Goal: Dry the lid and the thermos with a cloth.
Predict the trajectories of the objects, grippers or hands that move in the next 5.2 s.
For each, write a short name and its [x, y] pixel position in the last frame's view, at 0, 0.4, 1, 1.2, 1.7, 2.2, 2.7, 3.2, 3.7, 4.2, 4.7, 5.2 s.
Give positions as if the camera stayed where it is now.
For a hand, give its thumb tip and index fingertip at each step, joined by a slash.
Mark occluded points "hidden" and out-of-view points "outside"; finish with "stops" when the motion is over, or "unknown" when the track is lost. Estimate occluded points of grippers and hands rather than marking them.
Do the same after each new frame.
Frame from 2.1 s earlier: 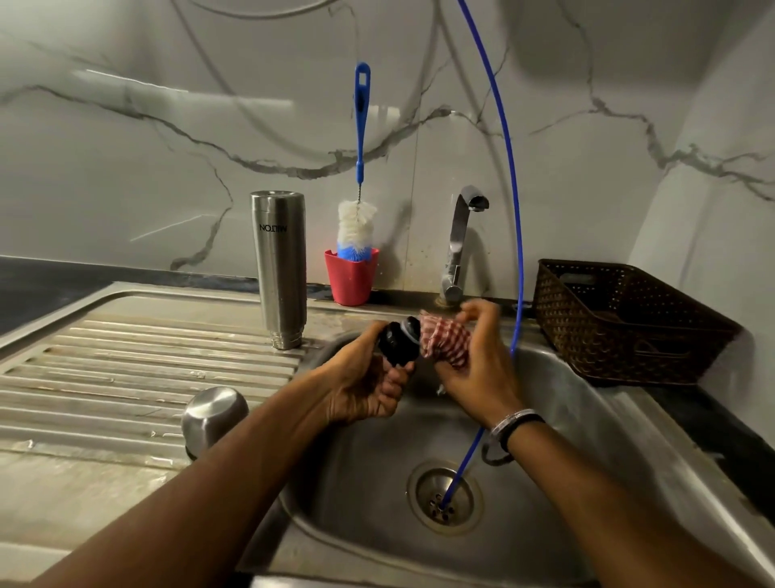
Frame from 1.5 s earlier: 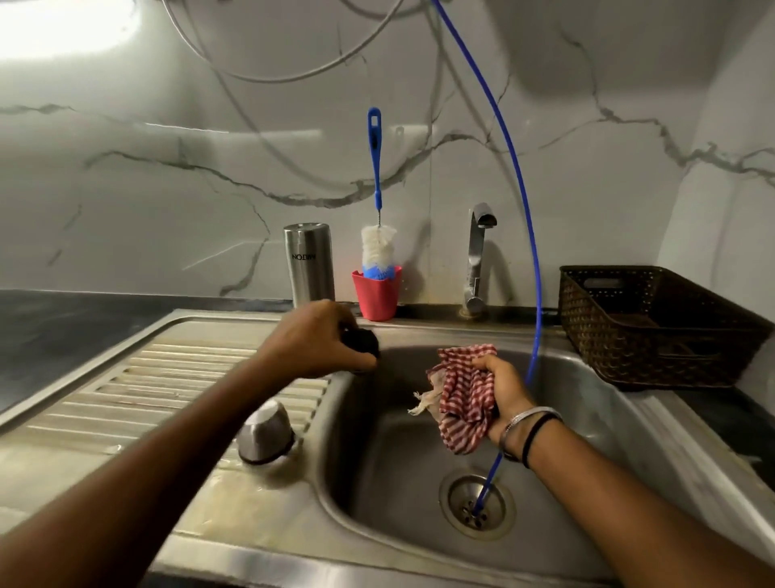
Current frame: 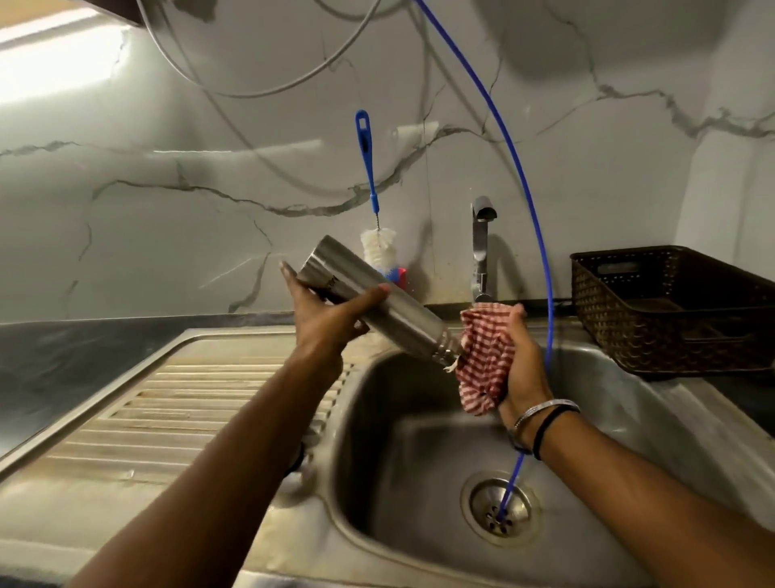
red and white checked cloth: [484, 356] [490, 401] [524, 322] [533, 321] [529, 315] [517, 301] [515, 295] [481, 319] [529, 325] [492, 364] [533, 330] [475, 308]
steel thermos: [380, 302] [424, 340] [455, 369] [466, 362] [450, 362] [450, 361] [442, 354] [447, 362] [454, 354] [469, 334] [475, 324] [439, 326]
left hand: [382, 295]/[288, 260] [432, 354]/[355, 294] [386, 344]/[401, 354] [402, 344]/[415, 346] [379, 342]/[399, 352] [385, 359]/[398, 368] [376, 364]/[398, 365] [385, 362]/[405, 363] [378, 336]/[400, 342] [414, 385]/[444, 387] [404, 342]/[424, 341] [410, 380]/[439, 384]
right hand: [515, 311]/[474, 323] [483, 335]/[471, 353] [517, 306]/[509, 312] [528, 309]/[512, 329] [532, 296]/[518, 314] [536, 294]/[530, 265] [522, 292]/[524, 268] [428, 362]/[408, 328] [548, 295]/[520, 309] [510, 316]/[467, 316] [549, 301]/[507, 290] [456, 309]/[508, 273]

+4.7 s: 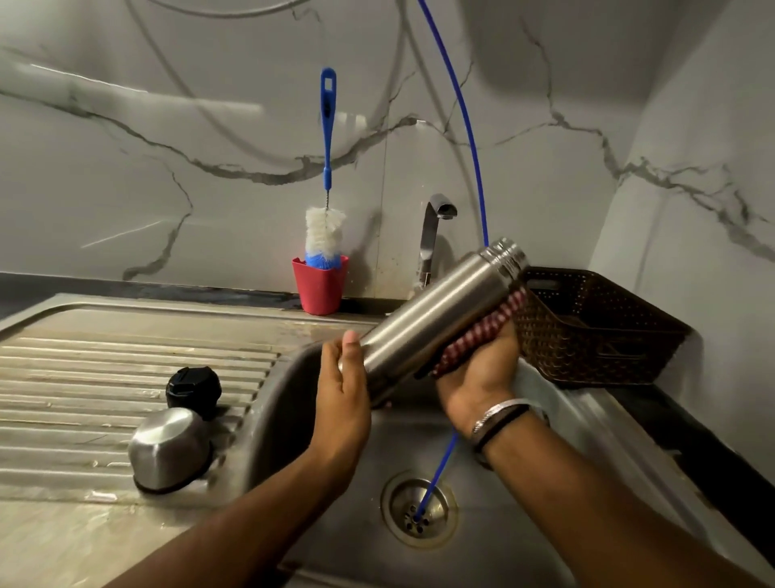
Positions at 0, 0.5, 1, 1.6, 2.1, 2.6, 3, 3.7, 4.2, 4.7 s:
red and white checked cloth: [478, 333] [431, 305] [356, 336] [411, 347] [459, 355] [482, 356] [445, 371] [471, 356] [482, 360] [462, 362]
steel thermos: [434, 321] [395, 319] [388, 316] [390, 321] [423, 342] [462, 323] [429, 334] [454, 330] [454, 338] [445, 337]
left hand: [350, 333]/[372, 334] [347, 375]/[377, 382] [331, 347]/[359, 354] [353, 384]/[385, 383] [346, 361]/[402, 409] [421, 379]/[394, 345] [366, 351]/[399, 411] [413, 395]/[379, 353] [386, 361]/[422, 410] [361, 355]/[388, 387]
right hand: [497, 307]/[456, 291] [413, 304]/[466, 273] [355, 346]/[355, 307] [438, 314]/[397, 321] [477, 307]/[416, 310] [530, 316]/[472, 299] [490, 319]/[439, 310] [521, 312]/[460, 296] [516, 308]/[448, 304] [508, 311]/[450, 301]

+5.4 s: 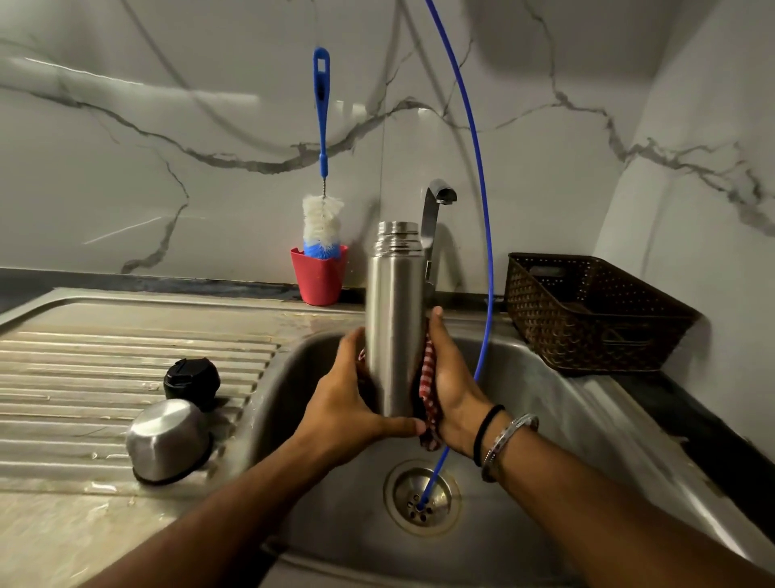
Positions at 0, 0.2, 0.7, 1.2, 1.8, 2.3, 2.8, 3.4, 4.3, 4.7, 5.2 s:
red and white checked cloth: [427, 382] [419, 370] [421, 395] [455, 409] [497, 302] [492, 333] [364, 330] [491, 359] [478, 336] [425, 365] [390, 333]
steel thermos: [396, 321] [384, 306] [363, 300] [379, 342] [397, 337] [414, 317] [425, 283] [404, 334] [399, 345] [393, 415] [392, 396]
left hand: [422, 430]/[384, 338] [421, 413]/[381, 335] [429, 397]/[383, 329] [329, 284]/[323, 269] [301, 319]/[318, 357] [315, 298]/[330, 323] [304, 306]/[339, 328] [305, 290]/[313, 320] [320, 304]/[324, 332] [357, 323]/[356, 335] [330, 311]/[340, 322]
right hand: [439, 310]/[392, 326] [434, 313]/[384, 330] [430, 311]/[371, 343] [422, 339]/[397, 389] [477, 296]/[477, 304] [523, 294]/[508, 308] [345, 363]/[366, 279] [485, 296]/[446, 322] [451, 318]/[451, 325] [407, 376]/[421, 360] [389, 339]/[387, 319]

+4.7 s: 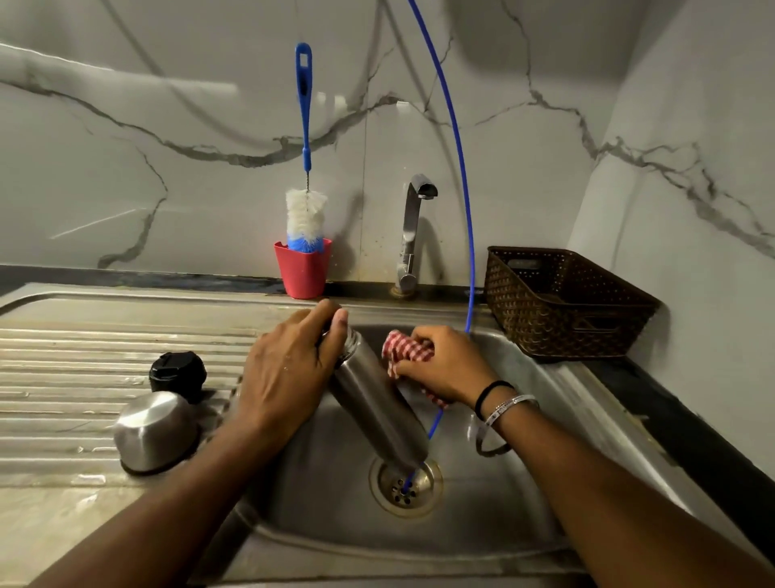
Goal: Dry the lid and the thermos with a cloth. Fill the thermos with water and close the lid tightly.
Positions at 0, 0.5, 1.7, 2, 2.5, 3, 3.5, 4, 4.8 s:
red and white checked cloth: [408, 353] [374, 323] [556, 322] [602, 321] hidden hidden hidden hidden hidden
steel thermos: [378, 401] [377, 383] [364, 407] [381, 391] [481, 216] outside outside outside outside
left hand: [342, 314]/[341, 326] [315, 302]/[325, 313] [360, 324]/[359, 319] [374, 289]/[374, 283] [566, 19]/[521, 63] outside unknown
right hand: [391, 365]/[404, 350] [373, 329]/[371, 310] [547, 264]/[543, 258] [412, 385]/[399, 318] [472, 155]/[467, 119] outside outside outside outside

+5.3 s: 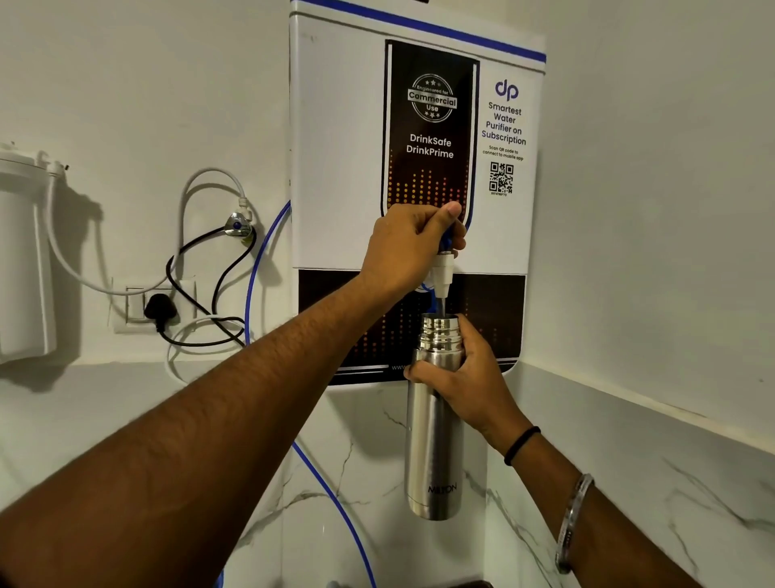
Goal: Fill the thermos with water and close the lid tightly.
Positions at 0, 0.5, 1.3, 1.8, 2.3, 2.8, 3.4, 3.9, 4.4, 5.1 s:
steel thermos: [436, 419] [436, 418] [435, 418] [436, 417] [436, 418] [434, 419] [435, 419] [435, 419] [434, 420] outside
left hand: [450, 202]/[458, 231] [450, 203]/[460, 233] [451, 206]/[460, 236] [452, 205]/[461, 237] [454, 205]/[463, 243] [455, 203]/[464, 242] [451, 203]/[459, 237] [450, 203]/[460, 236] [451, 216]/[464, 234] outside
right hand: [408, 369]/[424, 332] [407, 369]/[424, 331] [408, 369]/[425, 332] [408, 367]/[427, 331] [408, 366]/[427, 330] [408, 367]/[424, 328] [407, 366]/[428, 330] [408, 367]/[428, 331] [408, 369]/[426, 330] outside

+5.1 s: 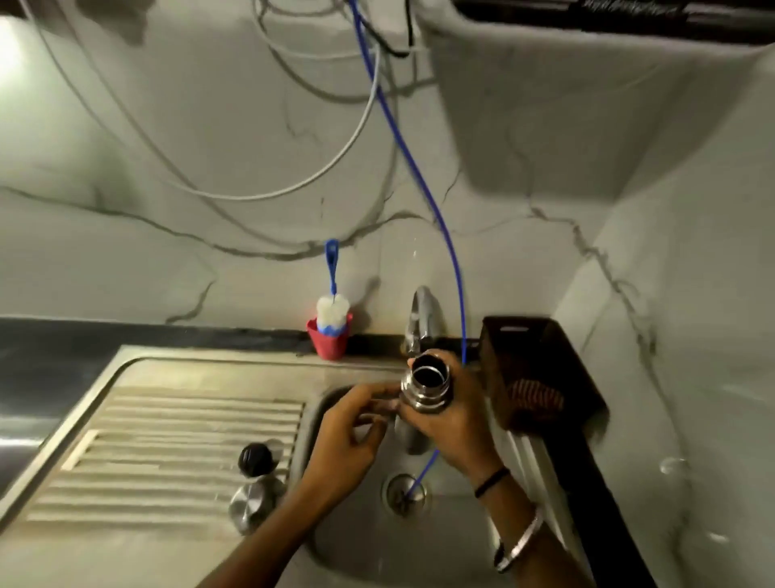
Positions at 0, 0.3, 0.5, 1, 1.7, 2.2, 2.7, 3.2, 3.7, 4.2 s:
black thermos lid: [256, 459] [258, 457] [260, 455] [354, 439] [384, 454] [382, 444] [382, 442] [385, 439] [381, 434] [380, 416]
steel thermos: [423, 400] [381, 471] [380, 484] [387, 485] [378, 489] [381, 477] [380, 478] [382, 474] [380, 471] [375, 457]
left hand: [374, 423]/[396, 390] [298, 437]/[310, 420] [281, 458]/[280, 430] [374, 443]/[364, 415] [399, 467]/[414, 421] [395, 453]/[363, 371] [383, 460]/[377, 378] [401, 451]/[368, 367] [398, 444]/[378, 378] [386, 433]/[394, 378]
right hand: [395, 405]/[421, 363] [353, 480]/[376, 434] [351, 492]/[374, 446] [357, 489]/[380, 446] [355, 486]/[396, 408] [349, 473]/[408, 392] [350, 467]/[408, 390] [353, 468]/[408, 388] [348, 466]/[400, 389] [344, 467]/[365, 408]

